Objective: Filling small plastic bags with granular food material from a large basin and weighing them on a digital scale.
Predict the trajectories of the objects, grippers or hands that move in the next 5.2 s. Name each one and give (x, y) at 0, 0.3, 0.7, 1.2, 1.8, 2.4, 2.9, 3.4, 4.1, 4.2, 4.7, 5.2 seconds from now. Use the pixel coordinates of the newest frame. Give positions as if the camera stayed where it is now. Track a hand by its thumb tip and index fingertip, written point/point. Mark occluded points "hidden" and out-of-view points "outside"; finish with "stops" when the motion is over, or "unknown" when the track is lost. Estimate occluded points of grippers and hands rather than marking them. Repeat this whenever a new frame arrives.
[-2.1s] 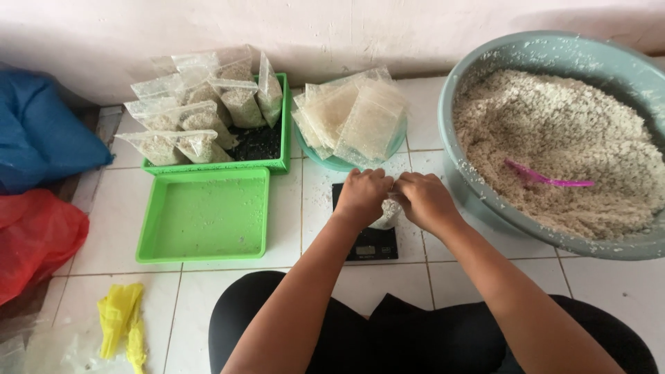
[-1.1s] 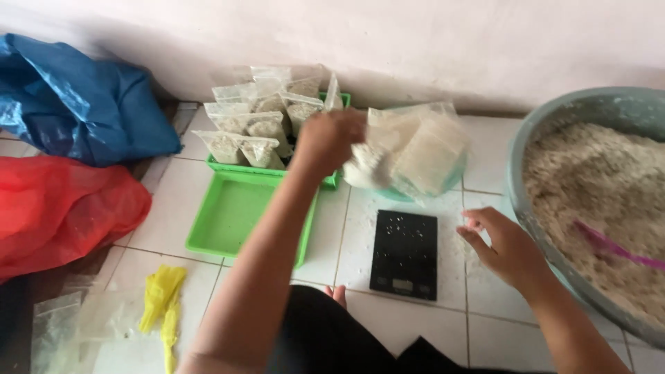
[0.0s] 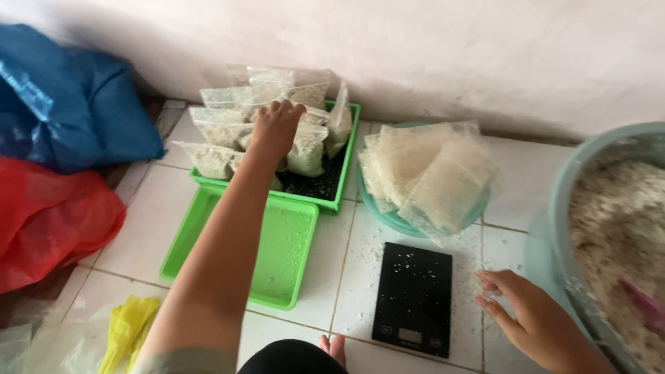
filled small plastic bag: (306, 150) (320, 161) stops
clear small zip bag: hidden hidden (450, 184) (499, 244) (509, 316) (484, 308) (510, 334) (524, 347) (558, 296) (560, 297) (554, 319) (568, 318)
pink plastic spoon: (646, 305) (646, 305) (646, 305) (646, 305) (646, 305) (646, 305) (646, 305) (646, 305) (619, 326) (624, 332) outside (645, 332)
left hand: (283, 129)/(299, 112) (398, 167)/(391, 136) (420, 203)/(410, 199) (464, 253)/(455, 247) (508, 346)/(444, 263) (526, 354)/(458, 247) outside/(506, 282) outside/(519, 291) (580, 348)/(566, 259) (582, 349)/(564, 259) (570, 367)/(556, 273) (583, 371)/(576, 269)
right hand: (488, 309)/(482, 275) (487, 317)/(487, 294) (484, 319)/(485, 300) (550, 285)/(543, 265) (528, 356)/(530, 350) (499, 366)/(504, 351) (539, 368)/(531, 348) outside/(551, 371) (655, 363)/(660, 337) outside outside outside/(662, 360)

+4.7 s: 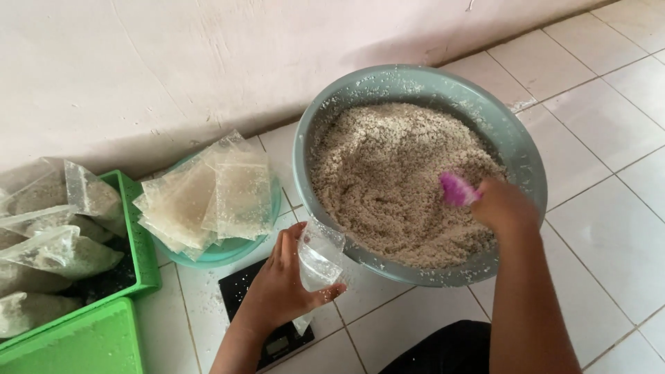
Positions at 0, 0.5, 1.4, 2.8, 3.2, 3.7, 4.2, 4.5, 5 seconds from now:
clear small zip bag: (318, 262) (316, 258) (325, 262) (329, 255) (324, 252) (332, 259) (323, 255) (316, 245) (314, 250)
pink plastic spoon: (468, 193) (408, 214) (414, 202) (335, 253) (406, 202) (402, 214) (406, 242) stops
left hand: (343, 289)/(304, 226) (343, 289)/(304, 219) (350, 286)/(313, 228) (354, 270)/(304, 226) (348, 268)/(299, 224) (354, 282)/(314, 226) (347, 279)/(307, 225) (351, 273)/(284, 215) (333, 280)/(299, 226)
right hand: (483, 208)/(482, 208) (409, 217)/(415, 228) (430, 202)/(431, 204) (371, 236)/(376, 257) (433, 198)/(439, 200) (411, 204)/(419, 202) (344, 268)/(337, 255) (335, 251)/(335, 257) (427, 205)/(438, 189)

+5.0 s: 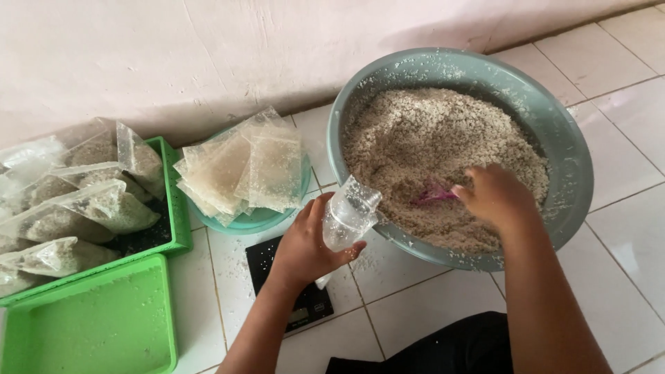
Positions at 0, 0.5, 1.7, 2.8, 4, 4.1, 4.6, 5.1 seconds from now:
clear small zip bag: (346, 218) (350, 227) (356, 228) (365, 238) (357, 221) stops
pink plastic spoon: (442, 194) (452, 186) (438, 179) (412, 206) (472, 190) (502, 198) (461, 228) (426, 205)
left hand: (362, 247)/(334, 194) (358, 258)/(339, 203) (367, 258)/(343, 205) (370, 269)/(349, 205) (372, 246)/(337, 193) (371, 246)/(336, 193) (374, 251)/(342, 194) (372, 255)/(344, 197)
right hand: (459, 189)/(471, 176) (462, 189)/(468, 195) (444, 183)/(458, 195) (439, 206)/(448, 212) (503, 192)/(509, 193) (533, 205)/(538, 199) (477, 212)/(485, 227) (429, 197)/(436, 207)

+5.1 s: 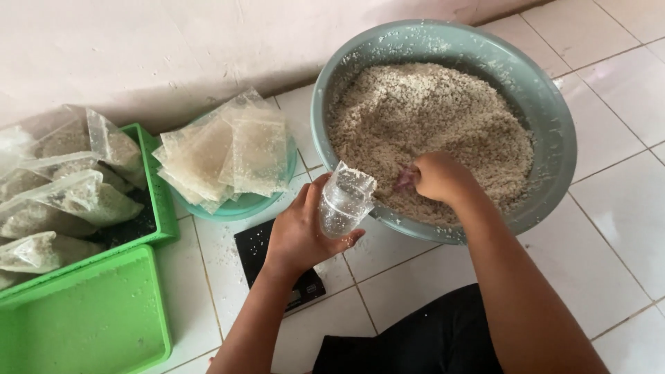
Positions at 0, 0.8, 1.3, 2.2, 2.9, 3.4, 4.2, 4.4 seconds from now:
pink plastic spoon: (409, 178) (434, 157) (411, 169) (391, 165) (407, 169) (431, 157) (392, 180) (359, 185)
left hand: (359, 234)/(328, 176) (357, 237)/(331, 180) (360, 238)/(333, 180) (355, 220)/(317, 172) (354, 224)/(319, 172) (353, 229)/(323, 174) (363, 233)/(330, 180) (360, 224)/(320, 175)
right hand: (416, 174)/(424, 183) (455, 161)/(455, 161) (431, 168)/(437, 173) (426, 167)/(424, 174) (418, 170)/(419, 173) (451, 159)/(454, 166) (415, 174)/(416, 187) (393, 198)/(389, 214)

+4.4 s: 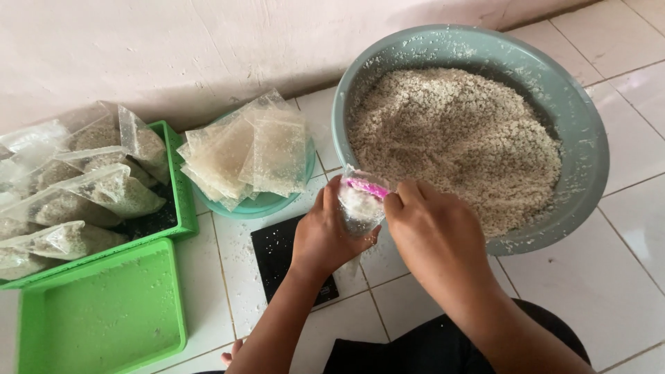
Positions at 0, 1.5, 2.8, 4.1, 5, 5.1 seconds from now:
clear small zip bag: (361, 205) (362, 211) (356, 208) (360, 207) (418, 179) (415, 179)
pink plastic spoon: (378, 191) (456, 176) (373, 192) (459, 183) (468, 158) (486, 163)
left hand: (377, 230)/(338, 179) (367, 239)/(343, 179) (370, 227)/(331, 175) (371, 228)/(335, 175) (422, 201)/(390, 142) (418, 205)/(387, 144)
right hand: (413, 206)/(408, 222) (473, 176)/(473, 174) (399, 207)/(407, 216) (486, 198)/(476, 189) (499, 167)/(488, 160) (519, 175)/(509, 165)

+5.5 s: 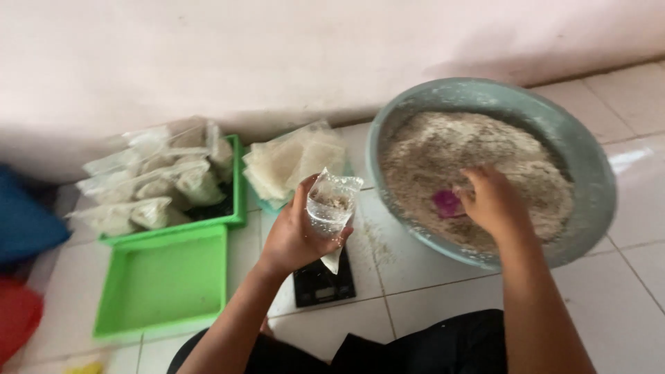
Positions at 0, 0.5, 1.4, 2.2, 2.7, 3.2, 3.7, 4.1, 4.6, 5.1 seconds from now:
clear small zip bag: (331, 210) (247, 238) (247, 250) (305, 243) stops
pink plastic spoon: (451, 204) (443, 203) (443, 203) (443, 203) (443, 203) (443, 203) (474, 201) (470, 213) (450, 192) (470, 192)
left hand: (350, 231)/(319, 176) (265, 265)/(241, 211) (235, 242)/(234, 240) (289, 233)/(288, 231) (303, 228)/(287, 230) (292, 205)/(270, 212) (282, 233)/(260, 228) (280, 233)/(260, 234) stops
right hand: (462, 194)/(464, 174) (269, 219)/(277, 222) (259, 231)/(262, 234) (324, 230)/(324, 230) (321, 219)/(333, 225) (352, 212)/(351, 201) (496, 208)/(499, 203) (503, 221)/(491, 212) (468, 200)/(465, 203) (488, 195)/(490, 194)

